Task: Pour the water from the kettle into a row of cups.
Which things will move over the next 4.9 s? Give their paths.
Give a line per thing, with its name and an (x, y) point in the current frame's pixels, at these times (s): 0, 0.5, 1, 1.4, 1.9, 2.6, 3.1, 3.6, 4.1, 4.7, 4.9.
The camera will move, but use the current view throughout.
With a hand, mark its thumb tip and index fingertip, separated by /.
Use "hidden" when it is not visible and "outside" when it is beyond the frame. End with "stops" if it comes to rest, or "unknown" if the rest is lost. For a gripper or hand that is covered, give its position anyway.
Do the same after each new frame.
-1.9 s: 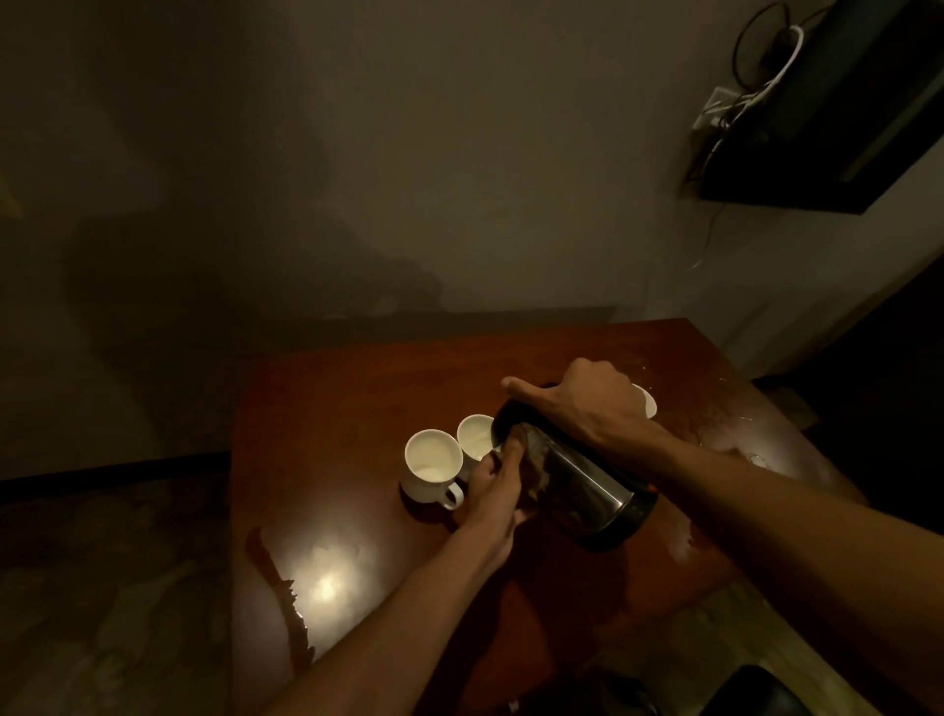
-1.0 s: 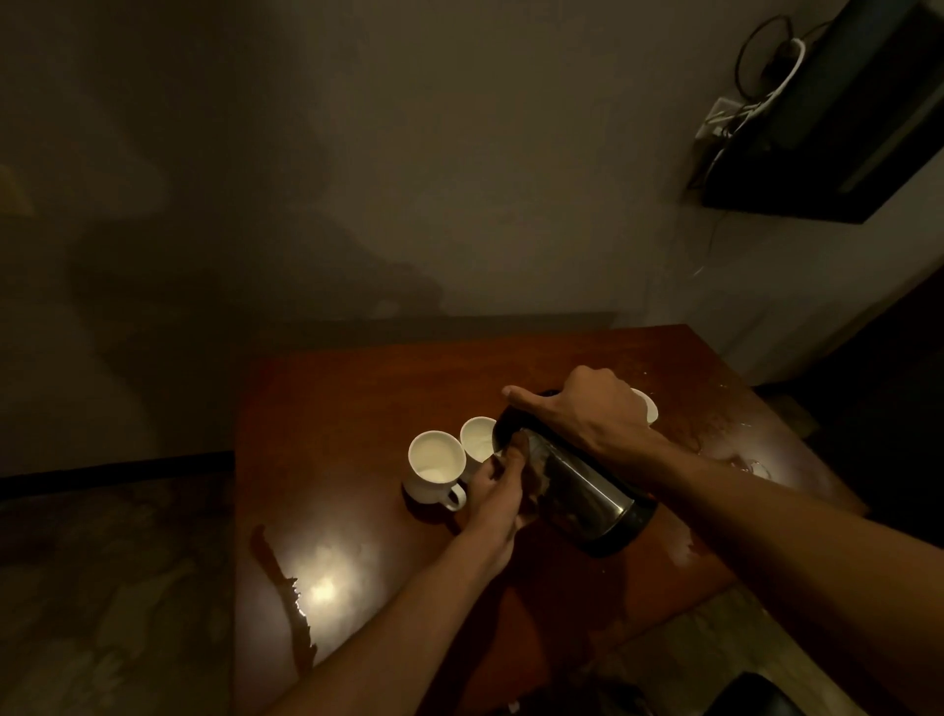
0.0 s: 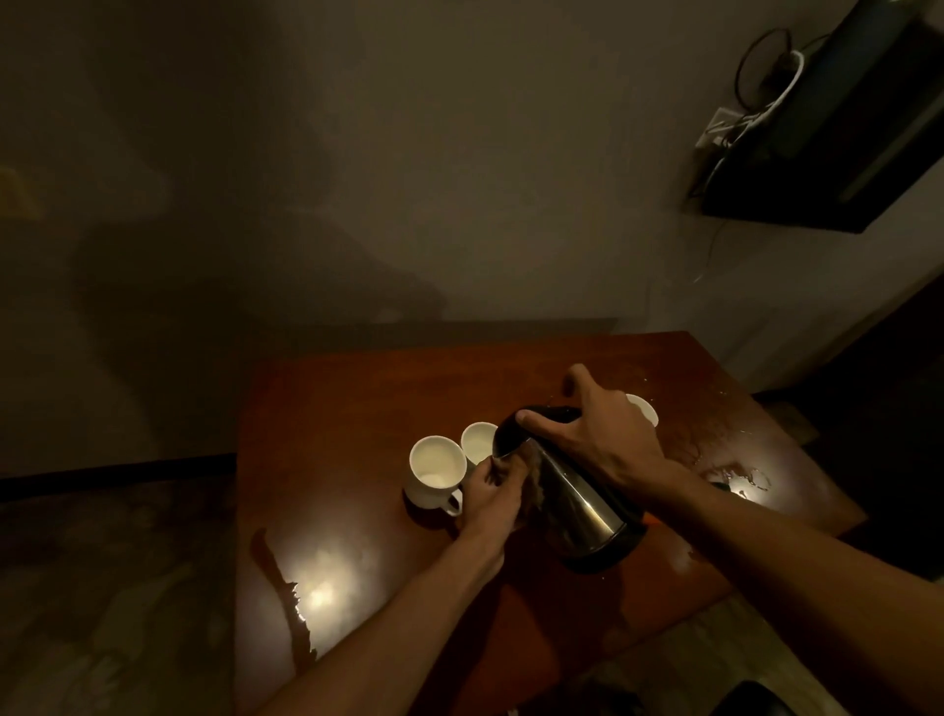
steel electric kettle with black lid: (572, 492) (572, 490) (571, 488) (569, 482) (539, 494) (525, 490) (521, 483) (519, 489) (520, 488) (517, 479) (515, 477)
left hand: (520, 452)/(516, 454) (524, 446)/(515, 452) (522, 446)/(513, 452) (534, 433)/(515, 437) (497, 454)/(483, 449) (475, 456)/(468, 464) (473, 451)/(473, 466) (470, 463)/(470, 467) (472, 464)/(477, 472) (468, 453)/(473, 467) (468, 461)/(467, 469)
right hand: (518, 412)/(556, 382) (511, 412)/(549, 387) (509, 411)/(545, 385) (532, 404)/(568, 383) (490, 423)/(527, 379) (451, 411)/(486, 384) (434, 424)/(468, 373) (435, 440)/(461, 382) (434, 443)/(455, 381) (431, 438)/(448, 378) (428, 438)/(444, 377)

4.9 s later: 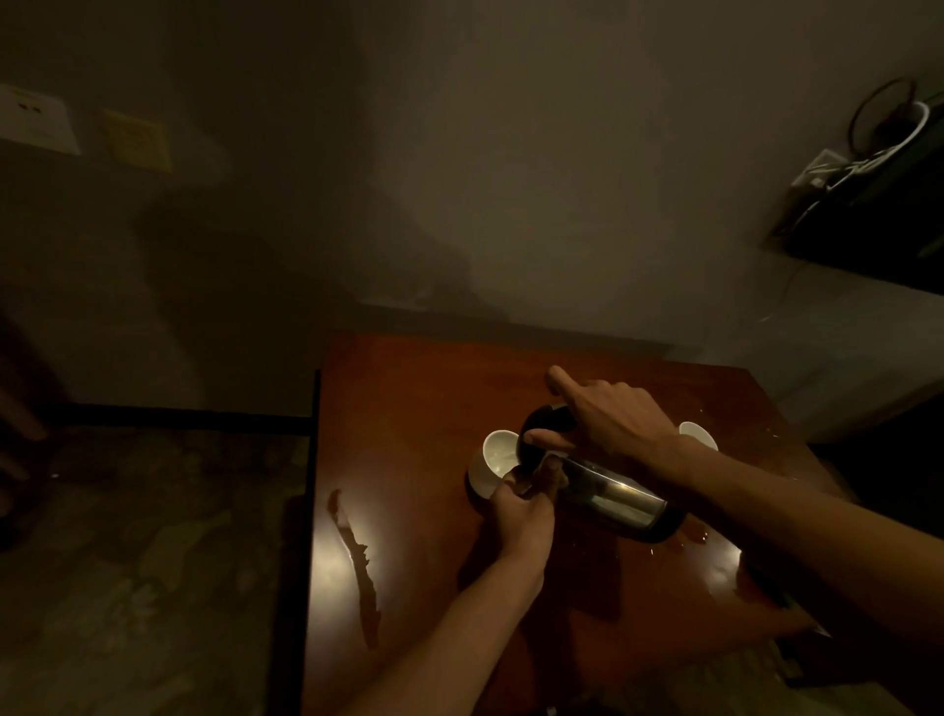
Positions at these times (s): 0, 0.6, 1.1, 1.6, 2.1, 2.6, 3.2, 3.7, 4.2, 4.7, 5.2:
steel electric kettle with black lid: (603, 481) (603, 478) (603, 482) (604, 477) (652, 469) (783, 450) (880, 412) (877, 405) (826, 435) (803, 436) (786, 432)
left hand: (558, 458)/(548, 466) (560, 455)/(552, 467) (563, 451)/(552, 457) (569, 449)/(550, 438) (647, 430)/(601, 402) (814, 419)/(771, 380) (932, 388)/(880, 348) (914, 381)/(878, 346) (821, 408)/(817, 387) (802, 419)/(800, 395) (782, 416)/(779, 393)
right hand: (526, 430)/(543, 374) (522, 429)/(538, 370) (535, 429)/(556, 379) (569, 422)/(590, 382) (681, 406)/(705, 385) (895, 401)/(912, 398) outside outside (901, 416)/(917, 417) (863, 426)/(885, 427) (849, 431)/(867, 428)

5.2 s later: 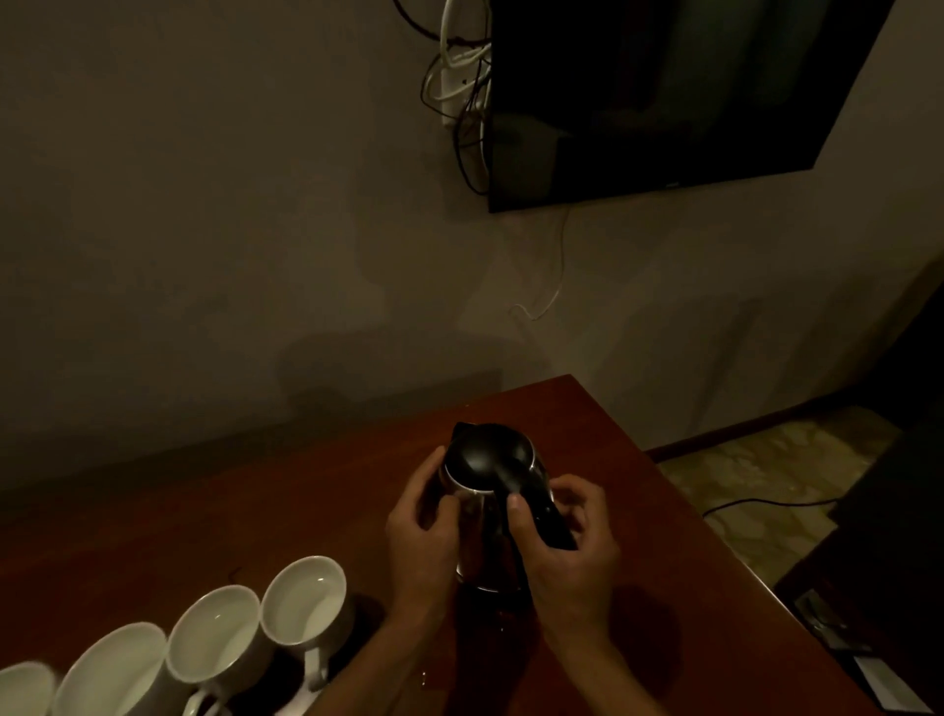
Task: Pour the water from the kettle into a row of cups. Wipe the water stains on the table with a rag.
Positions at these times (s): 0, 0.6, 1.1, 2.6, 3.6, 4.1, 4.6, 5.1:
steel electric kettle with black lid: (496, 509) (442, 516) (439, 520) (459, 594) stops
left hand: (457, 491)/(443, 449) (401, 496)/(394, 455) (401, 501)/(396, 457) outside outside outside outside outside
right hand: (512, 504)/(544, 486) (442, 525)/(477, 501) (442, 535)/(480, 511) outside/(437, 701) outside outside outside outside

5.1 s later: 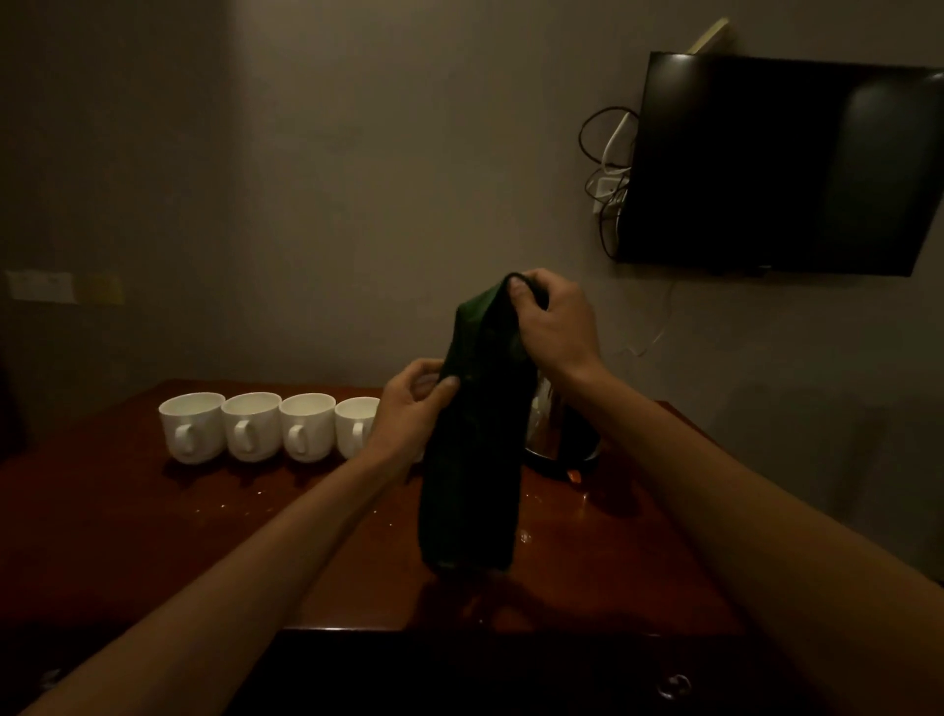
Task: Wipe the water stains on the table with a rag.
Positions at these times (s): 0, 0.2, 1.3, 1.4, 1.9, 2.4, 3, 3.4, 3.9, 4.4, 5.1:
green rag: (476, 435) (475, 411) (420, 447) (424, 468) (424, 487) (443, 476) (433, 488) (430, 557) (443, 561) (437, 528) (512, 530)
left hand: (453, 381)/(458, 367) (471, 342)/(443, 315) (422, 355)/(427, 373) (442, 366)/(448, 381) (474, 399)/(470, 391) (341, 443)/(355, 431) (305, 401)/(317, 408) (351, 476)/(365, 467) (447, 542)/(446, 504) (439, 507)/(439, 474) (518, 512)/(511, 480)
right hand: (513, 278)/(507, 294) (489, 243)/(485, 268) (565, 387)/(565, 407) (549, 426)/(533, 432) (457, 415)/(450, 405) (536, 421)/(519, 415) (589, 404)/(566, 400) (550, 492)/(536, 475) (453, 539)/(452, 507) (443, 509)/(446, 475) (522, 515)/(520, 484)

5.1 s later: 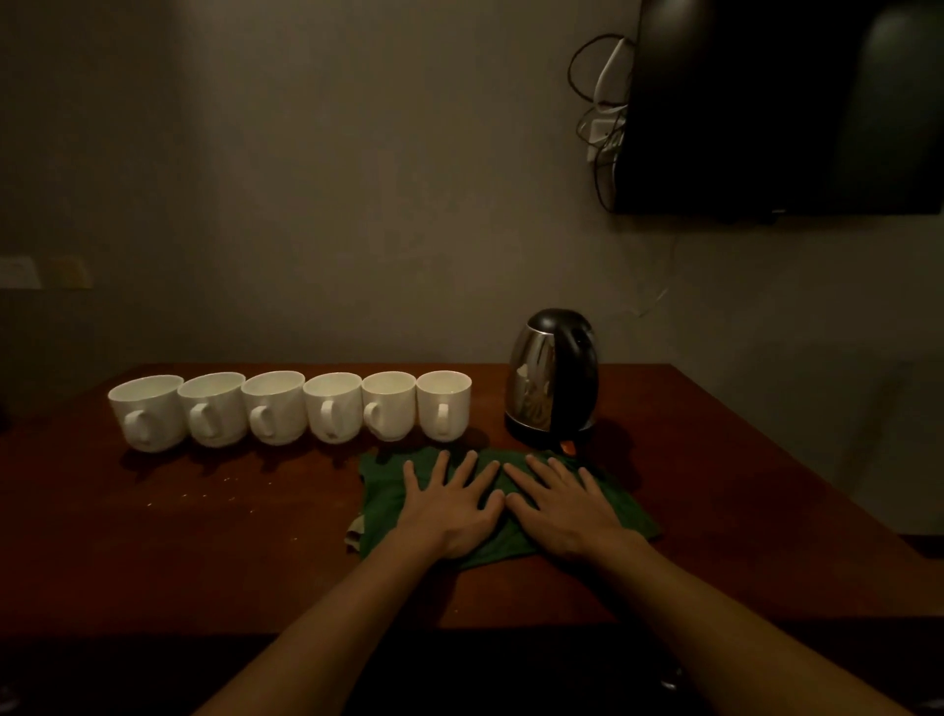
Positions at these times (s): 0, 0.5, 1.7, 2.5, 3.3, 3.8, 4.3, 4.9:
green rag: (499, 508) (631, 544) (675, 439) (619, 384) (663, 414) (713, 497) (534, 538) (275, 529)
left hand: (503, 489)/(496, 455) (639, 528)/(621, 486) (685, 423)/(669, 404) (633, 368)/(616, 357) (678, 403)/(657, 386) (706, 489)/(684, 459) (521, 522)/(512, 482) (261, 514)/(262, 475)
right hand: (507, 492)/(506, 459) (645, 530)/(639, 492) (690, 428)/(687, 411) (636, 376)/(630, 364) (684, 406)/(677, 388) (749, 489)/(690, 453) (542, 542)/(523, 484) (259, 535)/(283, 477)

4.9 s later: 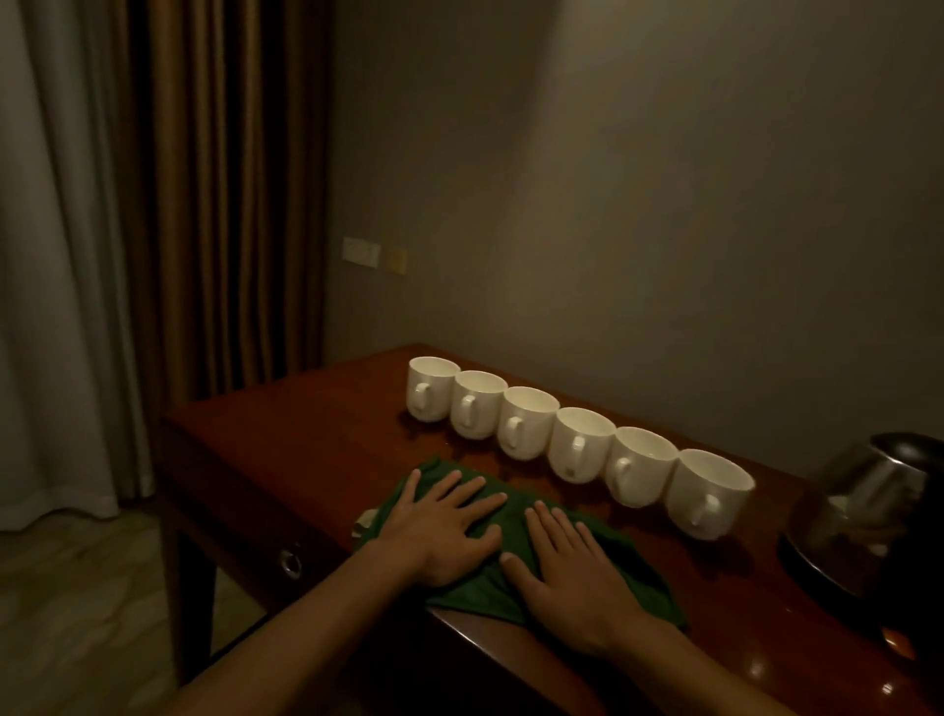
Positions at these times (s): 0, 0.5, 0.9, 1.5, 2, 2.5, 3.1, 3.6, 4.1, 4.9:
green rag: (509, 546) (380, 467) (333, 429) (341, 403) (381, 387) (412, 375) (424, 377) (438, 384) (490, 395) (538, 419)
left hand: (501, 525)/(506, 484) (375, 451)/(383, 422) (327, 413)/(334, 392) (339, 380)/(352, 366) (378, 366)/(391, 354) (414, 360)/(431, 350) (432, 364)/(453, 357) (445, 368)/(471, 366) (496, 382)/(523, 383) (544, 403)/(576, 409)
right hand: (509, 552)/(525, 497) (372, 466)/(397, 432) (320, 426)/(355, 400) (334, 382)/(382, 374) (376, 364)/(412, 360) (408, 356)/(446, 360) (419, 358)/(457, 366) (442, 369)/(473, 382) (496, 380)/(526, 400) (541, 404)/(564, 426)

